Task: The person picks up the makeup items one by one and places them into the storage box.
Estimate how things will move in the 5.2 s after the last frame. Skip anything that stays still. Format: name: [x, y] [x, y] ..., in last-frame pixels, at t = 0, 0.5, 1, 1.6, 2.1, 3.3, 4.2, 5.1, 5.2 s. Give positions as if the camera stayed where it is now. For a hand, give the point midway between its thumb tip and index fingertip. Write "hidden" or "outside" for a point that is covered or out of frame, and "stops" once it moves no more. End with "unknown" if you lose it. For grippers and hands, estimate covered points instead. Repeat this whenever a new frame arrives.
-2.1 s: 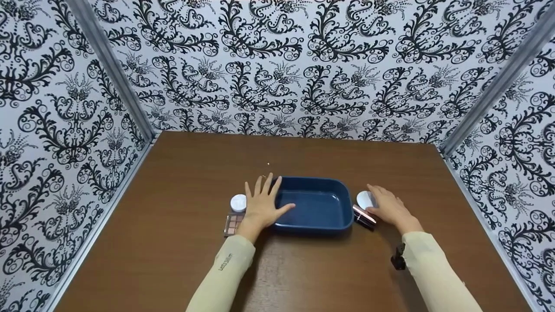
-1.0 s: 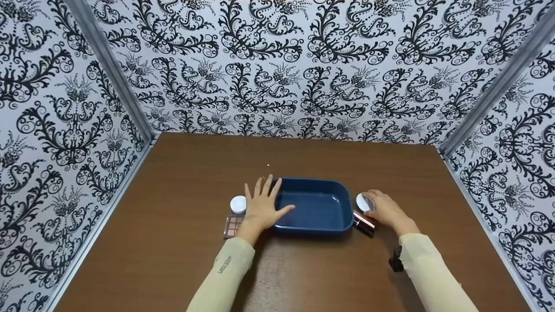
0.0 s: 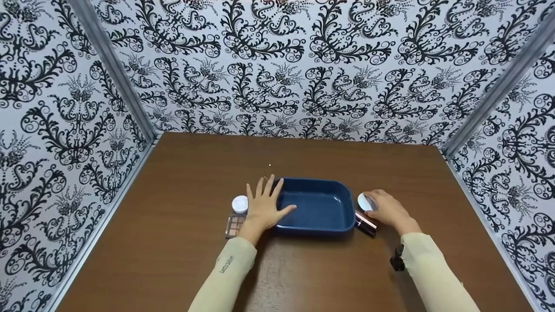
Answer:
round silver mirrored compact: [368, 202] [368, 197] [370, 190] [368, 184] [361, 180] [339, 175] [316, 181] [298, 189] [297, 189]
right hand: [367, 205] [368, 199] [371, 193] [369, 186] [362, 182] [339, 178] [317, 186] [298, 193] [297, 193]

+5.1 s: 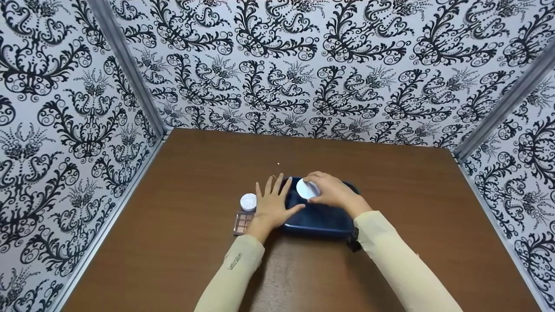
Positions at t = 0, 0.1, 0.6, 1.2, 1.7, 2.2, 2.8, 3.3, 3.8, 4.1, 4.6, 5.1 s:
round silver mirrored compact: [307, 188] [305, 189] [300, 194] [297, 199] stops
right hand: [307, 192] [306, 192] [299, 197] [296, 203] [296, 206] [305, 197] [333, 193] [345, 196] [359, 199] [365, 202] [372, 206] [375, 212]

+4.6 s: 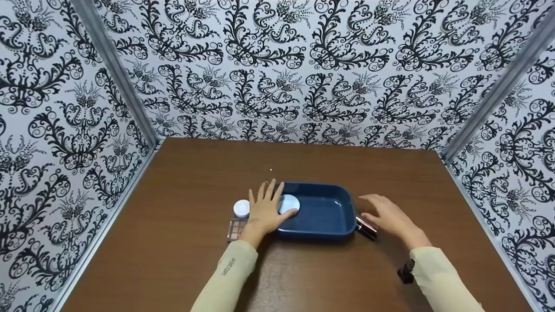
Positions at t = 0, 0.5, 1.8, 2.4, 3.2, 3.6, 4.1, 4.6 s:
rose-gold lipstick tube: [367, 224] [367, 224] [367, 224] [367, 223] [369, 215] [370, 208] [366, 198] [357, 188]
right hand: [363, 208] [366, 214] [368, 223] [369, 227] [376, 221] [378, 213] [374, 202] [363, 191]

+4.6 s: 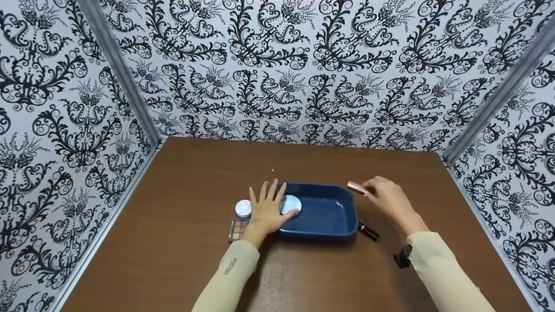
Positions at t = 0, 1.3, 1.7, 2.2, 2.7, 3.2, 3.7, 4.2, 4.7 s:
rose-gold lipstick tube: [359, 189] [320, 181] [315, 188] [312, 195] stops
right hand: [365, 193] [324, 185] [321, 191] [319, 198] [319, 200] [316, 198] [317, 202] [315, 206] [329, 198]

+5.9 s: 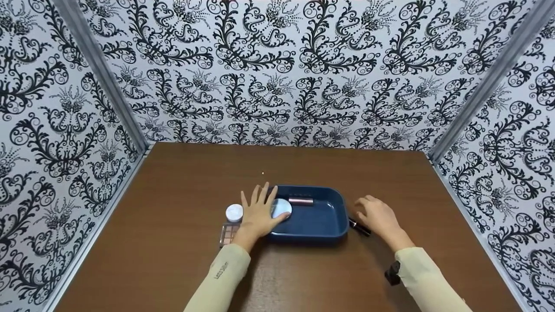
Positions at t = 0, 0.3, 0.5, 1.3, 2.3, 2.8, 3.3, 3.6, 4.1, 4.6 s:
black lipstick tube: [360, 228] [360, 228] [360, 228] [358, 224] [361, 204] [357, 197] [349, 193] [342, 191] [334, 191] [326, 193]
right hand: [358, 212] [357, 219] [355, 223] [359, 227] [363, 208] [359, 201] [351, 196] [344, 196] [334, 196] [326, 196]

